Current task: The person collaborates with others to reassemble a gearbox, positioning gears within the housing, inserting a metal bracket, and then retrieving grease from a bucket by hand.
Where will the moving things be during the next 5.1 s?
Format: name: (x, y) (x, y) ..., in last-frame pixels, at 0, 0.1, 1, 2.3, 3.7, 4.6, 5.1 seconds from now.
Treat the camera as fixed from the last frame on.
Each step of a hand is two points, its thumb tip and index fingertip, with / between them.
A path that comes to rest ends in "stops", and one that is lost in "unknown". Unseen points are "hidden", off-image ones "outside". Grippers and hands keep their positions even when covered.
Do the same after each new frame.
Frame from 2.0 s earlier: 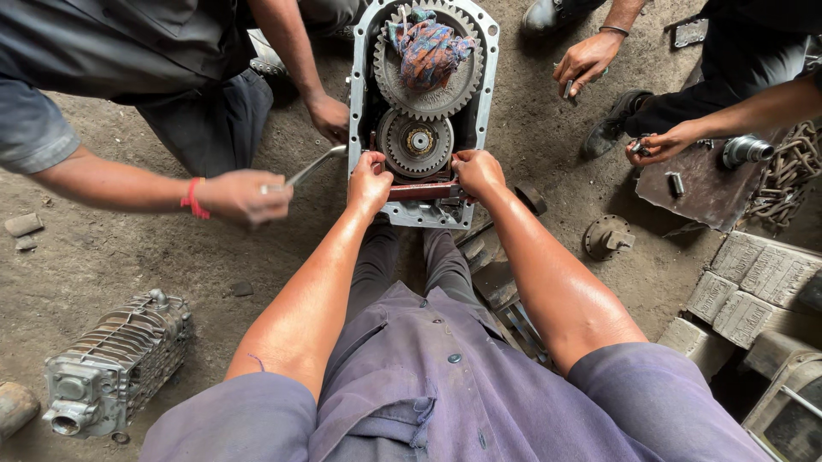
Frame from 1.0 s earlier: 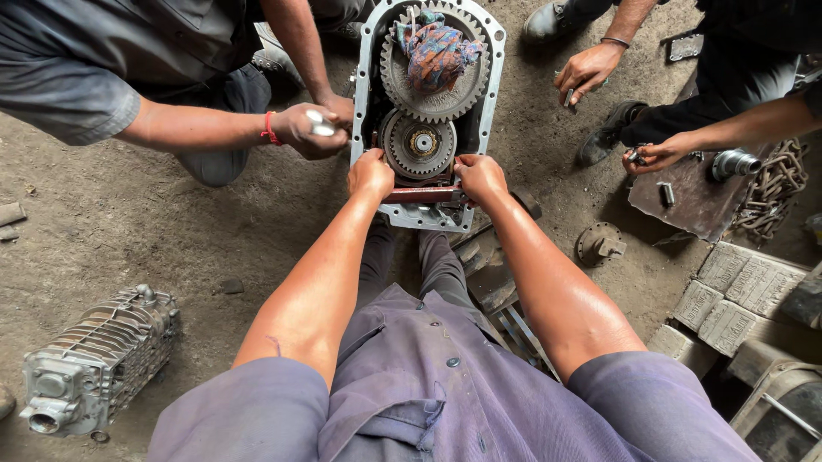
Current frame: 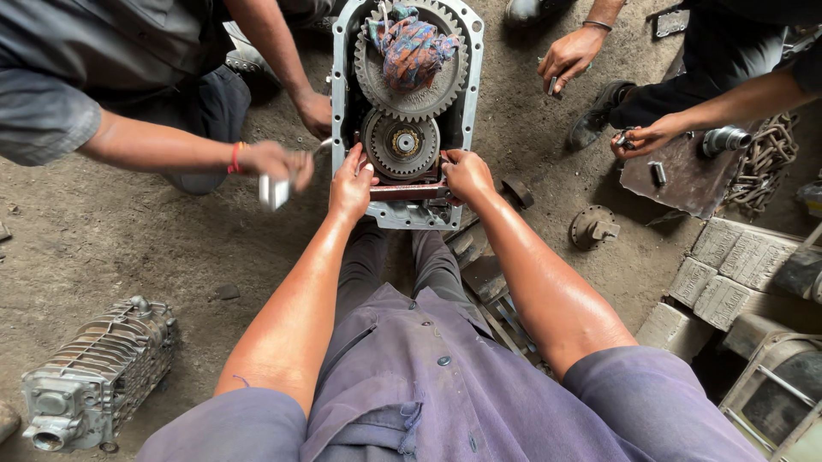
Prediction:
dark steel shift rod: hidden hidden hidden hidden (559, 114) (489, 182) (438, 208)
left hand: (369, 166)/(359, 144) (369, 167)/(359, 145) (362, 166)/(361, 145) (384, 172)/(397, 178) (386, 178)/(395, 177) stops
right hand: (444, 165)/(443, 155) (443, 164)/(442, 156) (444, 166)/(441, 153) (443, 162)/(440, 141) (540, 114)/(570, 104) (502, 184)/(499, 176) (463, 222)/(448, 204)

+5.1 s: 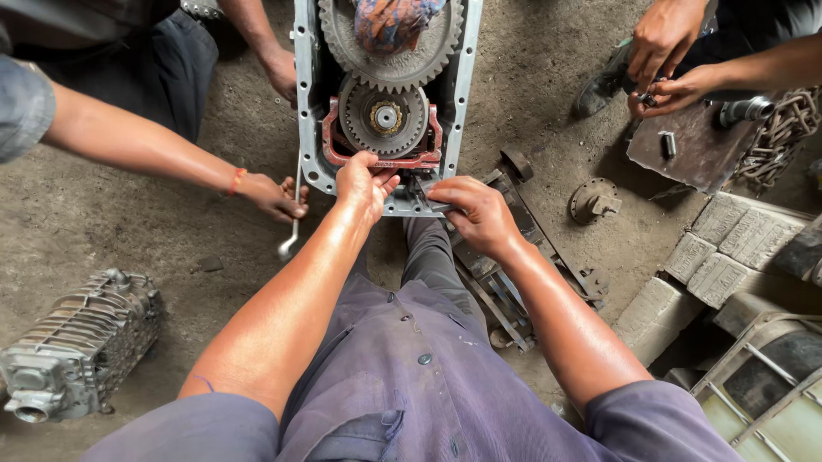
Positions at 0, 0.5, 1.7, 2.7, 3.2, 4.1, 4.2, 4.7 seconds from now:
right hand: (450, 213)/(433, 192) (432, 191)/(428, 178) (426, 188)/(427, 177) (429, 185)/(431, 178) stops

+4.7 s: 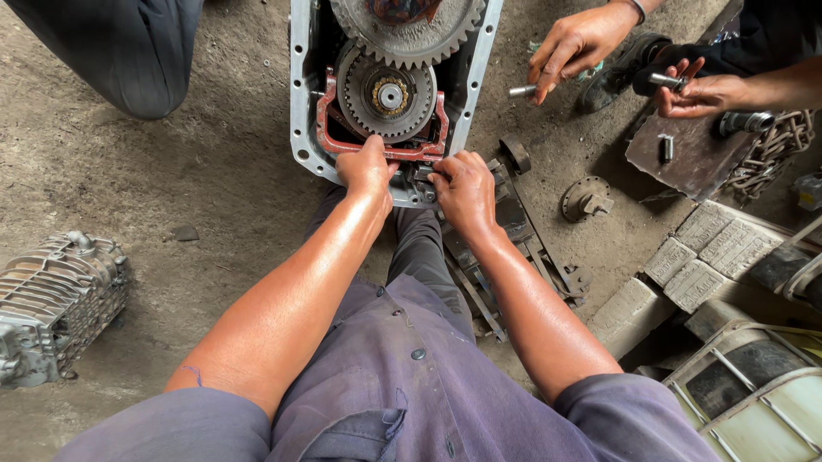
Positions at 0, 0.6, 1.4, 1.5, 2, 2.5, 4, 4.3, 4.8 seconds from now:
steel pivot bolt: (524, 90) (524, 90) (524, 90) (524, 90) (544, 76) (542, 86) (489, 121) stops
right hand: (432, 177)/(439, 169) (431, 176)/(440, 172) (534, 110)/(550, 109) (548, 92)/(569, 92) (532, 72)/(558, 58) (521, 104)/(538, 90) (486, 121)/(474, 141) (481, 141)/(480, 141) (482, 123)/(468, 141)

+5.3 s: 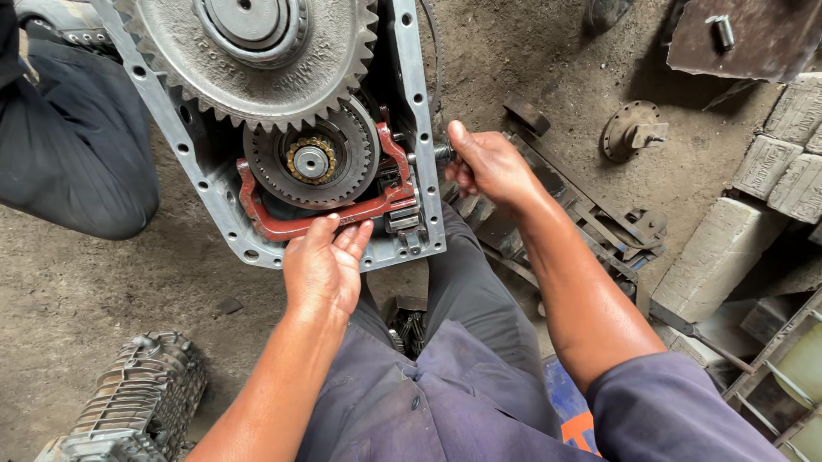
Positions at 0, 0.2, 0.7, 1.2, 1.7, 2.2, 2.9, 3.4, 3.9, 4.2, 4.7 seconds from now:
right hand: (456, 133)/(454, 168) (450, 140)/(449, 158) (455, 129)/(455, 166) (449, 152)/(443, 149) (452, 126)/(454, 161) (450, 156)/(443, 146) (448, 141)/(448, 152) (450, 147)/(445, 153) (453, 138)/(451, 158) (452, 152)/(445, 150) (451, 132)/(451, 161)

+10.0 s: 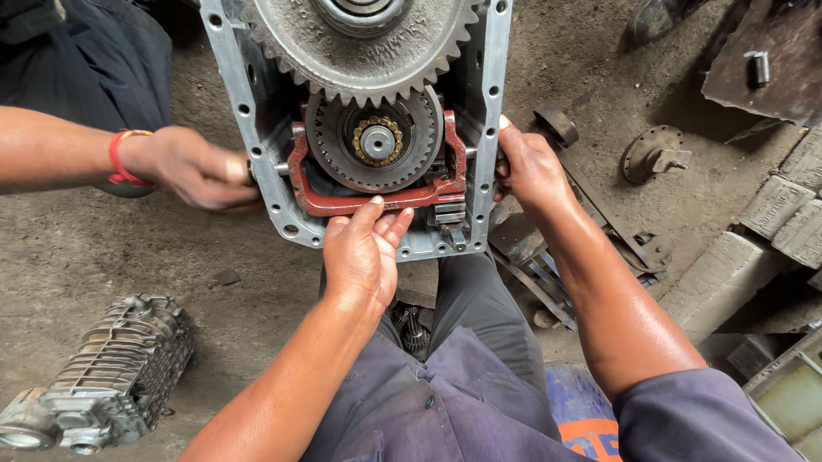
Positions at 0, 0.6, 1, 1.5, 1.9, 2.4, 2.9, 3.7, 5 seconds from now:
left hand: (376, 198)/(366, 205) (375, 199)/(367, 204) (376, 199)/(367, 205) (376, 198)/(370, 204) (376, 198)/(372, 203) (376, 200)/(370, 207) (376, 200)/(377, 197) (373, 204)/(367, 206) (134, 344)/(138, 344)
right hand: (503, 125)/(493, 164) (501, 136)/(494, 159) (499, 132)/(495, 165) (502, 132)/(496, 157) (501, 131)/(487, 153) (498, 131)/(481, 157) (500, 127)/(484, 158) (496, 147)/(508, 145) (605, 345)/(607, 339)

